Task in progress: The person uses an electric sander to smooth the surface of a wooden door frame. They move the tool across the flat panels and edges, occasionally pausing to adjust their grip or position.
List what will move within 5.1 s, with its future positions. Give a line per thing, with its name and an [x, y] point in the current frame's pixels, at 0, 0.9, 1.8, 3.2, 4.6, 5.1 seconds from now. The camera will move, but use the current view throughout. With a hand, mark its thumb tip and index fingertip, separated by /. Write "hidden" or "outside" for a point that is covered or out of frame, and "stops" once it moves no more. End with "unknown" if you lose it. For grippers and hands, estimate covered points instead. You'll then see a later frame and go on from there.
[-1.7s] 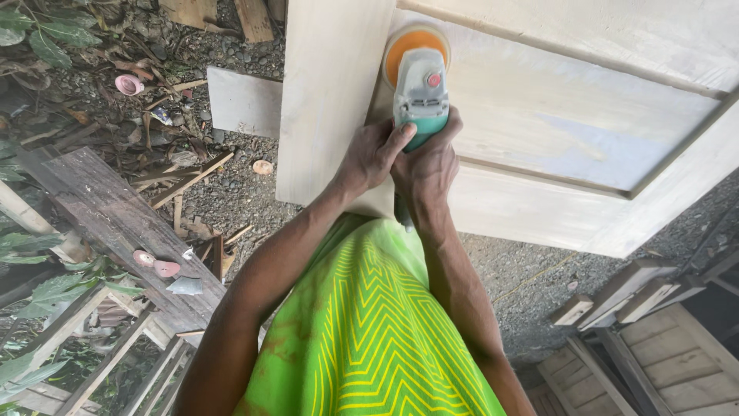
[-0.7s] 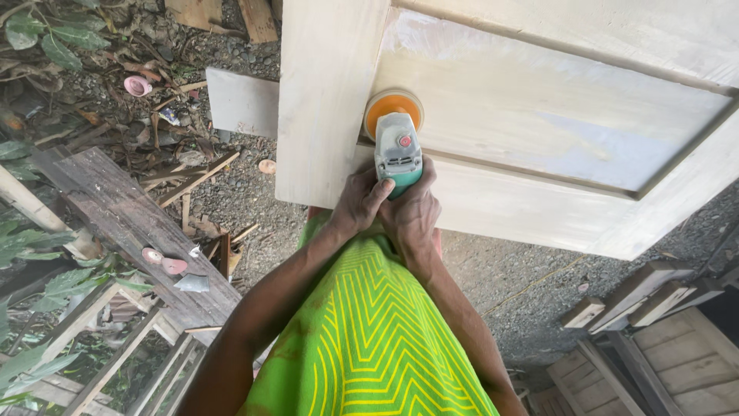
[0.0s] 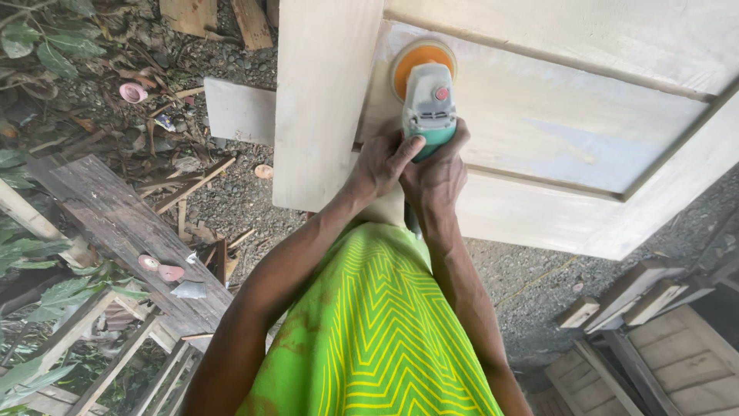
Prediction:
teal and grey electric sander with orange disc: [428, 103] [421, 49] [438, 83] [458, 91] [512, 118] [522, 113]
left hand: [420, 139]/[418, 146] [408, 90]/[402, 118] [426, 122]/[422, 134] [453, 134]/[444, 135] [460, 104]/[445, 48] [490, 161]/[478, 151]
right hand: [403, 140]/[456, 119] [389, 90]/[450, 72] [407, 122]/[461, 109] [435, 133]/[485, 119] [487, 156]/[538, 142] [487, 148]/[539, 138]

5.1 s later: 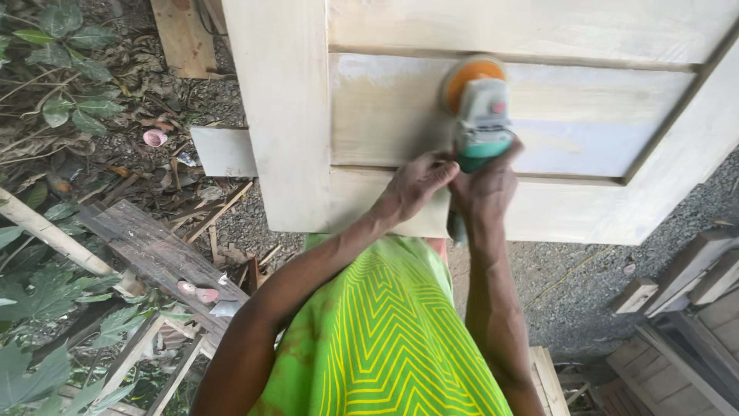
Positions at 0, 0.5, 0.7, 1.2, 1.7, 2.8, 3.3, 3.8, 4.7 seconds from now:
teal and grey electric sander with orange disc: [483, 118] [388, 143] [425, 130] [371, 142] [366, 107] [385, 168] [402, 170] [459, 162] [393, 146]
left hand: [451, 171]/[448, 159] [397, 183]/[400, 165] [414, 173]/[412, 167] [362, 179]/[371, 172] [353, 145]/[361, 150] [376, 206]/[380, 194] [389, 212]/[390, 194] [311, 138]/[294, 106] [295, 123]/[265, 96]
right hand: [454, 156]/[504, 141] [380, 179]/[423, 149] [396, 167]/[444, 144] [358, 178]/[400, 154] [348, 145]/[396, 124] [369, 200]/[409, 185] [394, 203]/[429, 186] [442, 193]/[477, 184] [387, 182]/[418, 162]

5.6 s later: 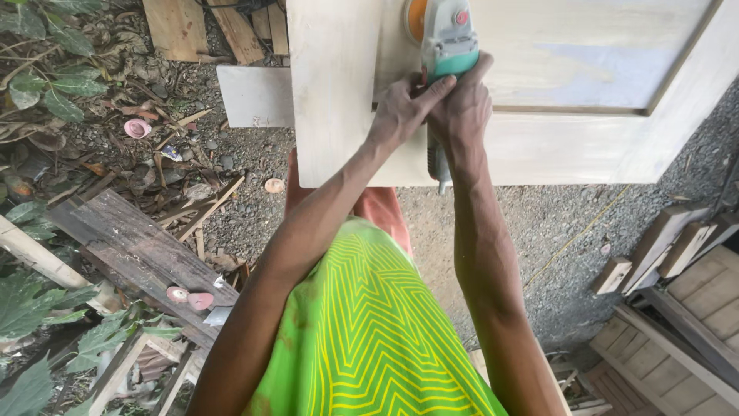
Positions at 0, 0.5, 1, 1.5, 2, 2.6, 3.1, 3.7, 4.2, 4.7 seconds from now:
teal and grey electric sander with orange disc: [448, 34] [415, 84] [413, 74] [476, 94] [450, 98] [416, 96] [467, 95] [546, 103] [499, 99] [565, 107]
left hand: [445, 91]/[431, 98] [421, 126]/[410, 125] [414, 120]/[402, 121] [465, 143]/[447, 130] [442, 143]/[430, 132] [432, 140]/[426, 122] [469, 139]/[457, 126] [547, 145]/[524, 135] [501, 144]/[483, 131] [573, 148]/[551, 136]
right hand: [424, 78]/[466, 66] [398, 117]/[440, 102] [392, 115]/[435, 96] [444, 123]/[483, 120] [423, 129]/[465, 120] [418, 133]/[453, 113] [446, 134]/[488, 118] [527, 129]/[564, 125] [486, 134]/[523, 122] [550, 132]/[585, 126]

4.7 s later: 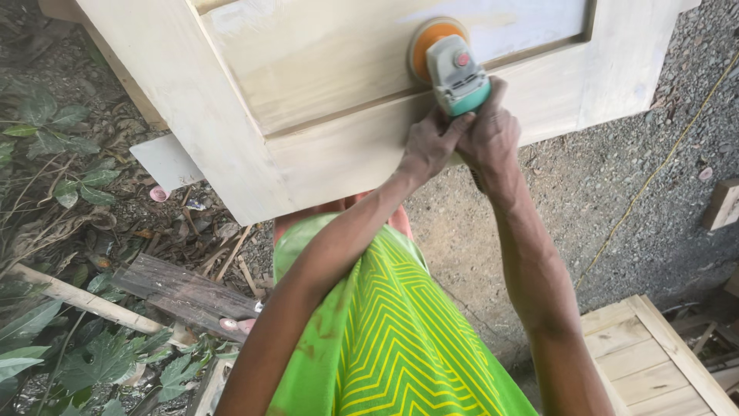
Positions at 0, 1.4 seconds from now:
teal and grey electric sander with orange disc: [455, 72] [334, 76]
left hand: [469, 117]/[462, 103] [341, 128]/[346, 125]
right hand: [450, 103]/[483, 85] [324, 121]/[355, 95]

